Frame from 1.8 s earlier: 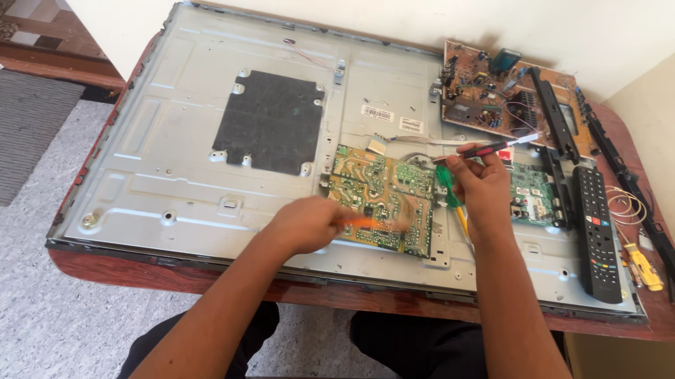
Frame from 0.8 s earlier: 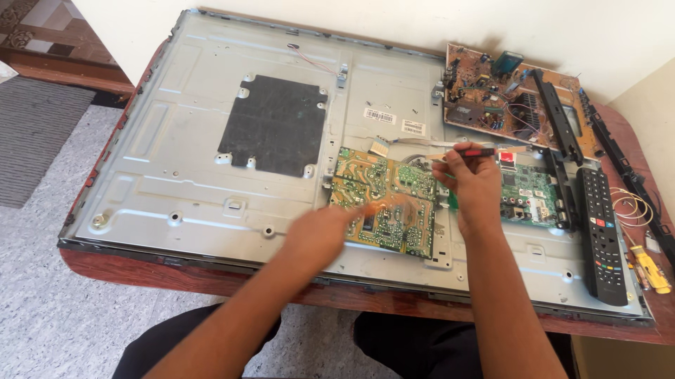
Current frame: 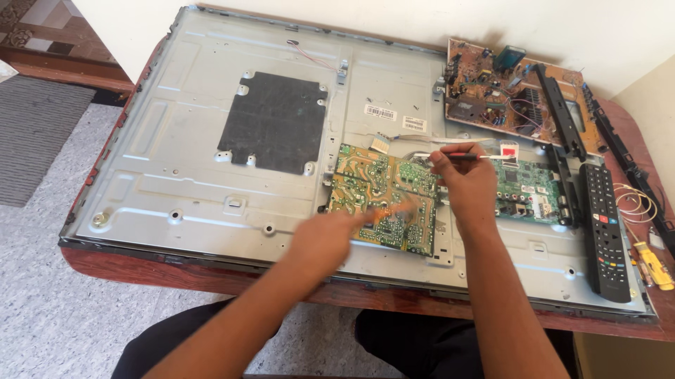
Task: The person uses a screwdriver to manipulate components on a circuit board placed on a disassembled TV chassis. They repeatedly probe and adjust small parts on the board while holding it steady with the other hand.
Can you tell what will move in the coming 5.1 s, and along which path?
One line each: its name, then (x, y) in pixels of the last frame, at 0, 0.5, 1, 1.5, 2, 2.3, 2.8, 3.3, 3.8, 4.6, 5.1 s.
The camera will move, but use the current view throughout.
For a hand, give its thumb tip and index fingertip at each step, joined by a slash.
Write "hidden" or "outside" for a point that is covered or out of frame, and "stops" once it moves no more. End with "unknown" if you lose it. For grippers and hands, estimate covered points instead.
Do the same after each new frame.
orange toothbrush: (373, 216) (383, 219) (331, 155) stops
red and black screwdriver: (465, 157) (451, 158) (408, 161) (403, 161) (403, 164) (403, 166) (411, 172) (396, 157) (387, 159) (383, 161) (378, 160)
left hand: (338, 230)/(374, 215) (354, 233)/(383, 209) (358, 223)/(326, 172) (357, 228)/(331, 179) (357, 230)/(330, 178) stops
right hand: (434, 154)/(443, 153) (423, 158)/(436, 157) (382, 173)/(399, 166) (377, 175)/(391, 171) (381, 173)/(387, 171) (380, 174)/(386, 172) (385, 173)/(385, 166) (381, 177)/(387, 164) (374, 178)/(379, 165) (370, 180)/(376, 171) (369, 173)/(376, 168)

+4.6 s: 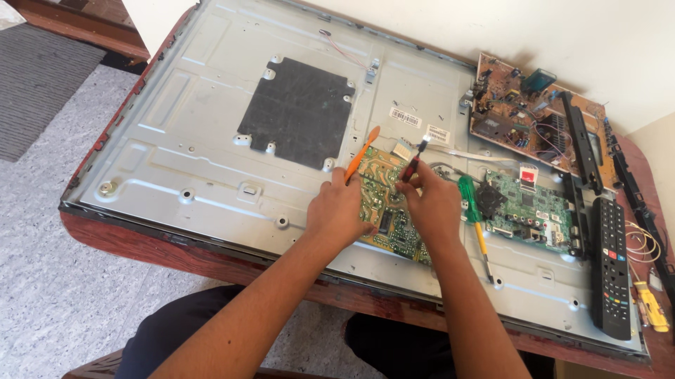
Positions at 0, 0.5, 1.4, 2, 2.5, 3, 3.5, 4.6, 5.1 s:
red and black screwdriver: (412, 166) (407, 164) (412, 165) (406, 164) (401, 163) (409, 166) (405, 162) (443, 163) (427, 160)
right hand: (395, 183)/(403, 175) (396, 177)/(404, 172) (398, 177)/(404, 172) (393, 176)/(396, 171) (389, 171)/(393, 168) (392, 182)/(395, 175) (392, 179)/(394, 174) (415, 176)/(420, 170) (400, 175)/(407, 165)

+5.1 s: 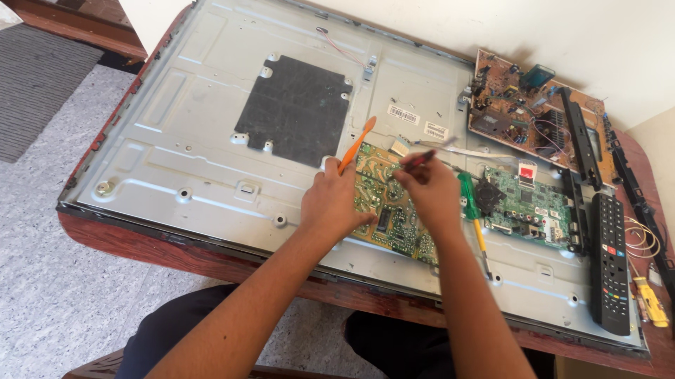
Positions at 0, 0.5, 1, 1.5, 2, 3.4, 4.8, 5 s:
orange toothbrush: (353, 149) (350, 152) (349, 151) (349, 152) (351, 154) (350, 154) (360, 166) (358, 191)
red and black screwdriver: (424, 158) (384, 151) (378, 153) (384, 157) (382, 153) (388, 158) (490, 172) (503, 176)
left hand: (375, 223)/(348, 165) (373, 230)/(348, 165) (373, 228)/(348, 167) (372, 229)/(347, 167) (374, 231)/(349, 167) (374, 231)/(349, 167) (335, 200)/(348, 162) (337, 202)/(356, 183)
right hand: (396, 173)/(403, 163) (375, 161)/(378, 156) (376, 167)/(378, 158) (374, 172)/(377, 165) (376, 163)/(382, 159) (375, 173)/(379, 167) (456, 182)/(465, 175) (469, 188)/(476, 181)

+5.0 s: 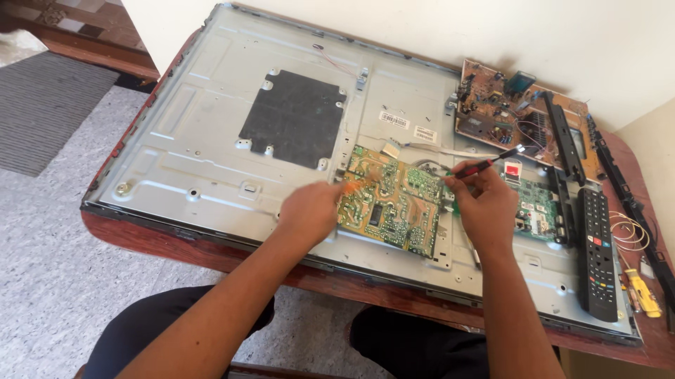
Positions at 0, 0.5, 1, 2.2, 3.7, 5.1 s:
orange toothbrush: (349, 188) (364, 204) (366, 207) (336, 184) (339, 151) (343, 152)
red and black screwdriver: (478, 167) (483, 171) (465, 172) (467, 171) (370, 154) (367, 152)
left hand: (330, 199)/(348, 182) (335, 213)/(362, 198) (337, 228)/(366, 201) (315, 207)/(331, 183) (359, 210)/(338, 163) (362, 211)/(342, 168)
right hand: (448, 180)/(455, 173) (451, 181)/(459, 174) (439, 184)/(446, 177) (440, 184)/(447, 177) (361, 158)/(365, 154) (365, 164)/(367, 154)

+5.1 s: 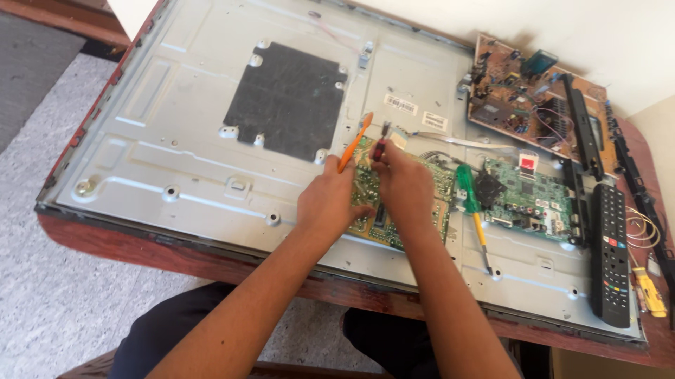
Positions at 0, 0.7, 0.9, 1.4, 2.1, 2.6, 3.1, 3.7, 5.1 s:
orange toothbrush: (352, 147) (355, 145) (354, 146) (353, 146) (351, 147) (351, 147) (350, 148) (355, 148) (444, 133)
red and black screwdriver: (380, 148) (385, 149) (390, 151) (396, 153) (399, 155) (392, 151) (387, 148) (394, 149) (472, 156)
left hand: (371, 215)/(350, 164) (373, 214)/(351, 164) (373, 215)/(351, 166) (370, 216)/(348, 166) (372, 218)/(347, 165) (368, 218)/(347, 164) (368, 216)/(347, 164) (373, 217)/(351, 161) (524, 235)/(559, 88)
right hand: (377, 162)/(380, 151) (379, 164)/(382, 155) (380, 164)/(383, 157) (378, 170)/(382, 161) (387, 172)/(389, 163) (381, 166)/(384, 160) (379, 164)/(383, 156) (384, 170)/(389, 158) (440, 159)/(450, 164)

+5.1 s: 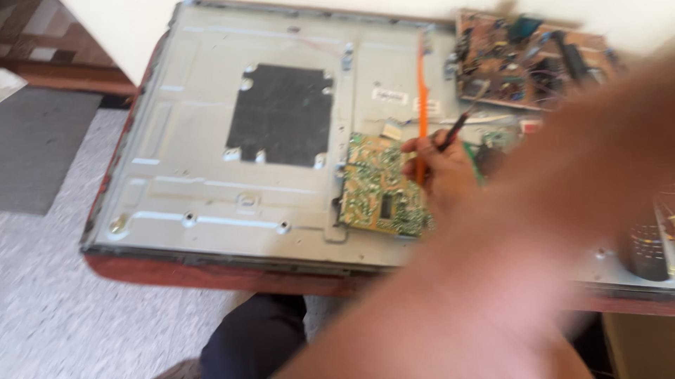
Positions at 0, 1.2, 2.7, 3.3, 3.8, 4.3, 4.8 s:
orange toothbrush: (423, 114) (419, 106) (406, 111) (385, 131) (339, 152) (336, 155) (339, 157)
red and black screwdriver: (455, 130) (456, 123) (452, 131) (405, 137) (410, 126) (389, 145) (377, 140)
left hand: (477, 192)/(454, 55) (644, 231)/outside (641, 233)/outside (386, 166)/(377, 145) (350, 172)/(323, 132) (375, 221)/(339, 162) (374, 224)/(342, 161)
right hand: (425, 139)/(435, 142) (422, 140)/(435, 144) (415, 144)/(437, 146) (379, 178)/(385, 163) (411, 146)/(404, 147) (378, 163)/(382, 151) (366, 155)/(370, 145)

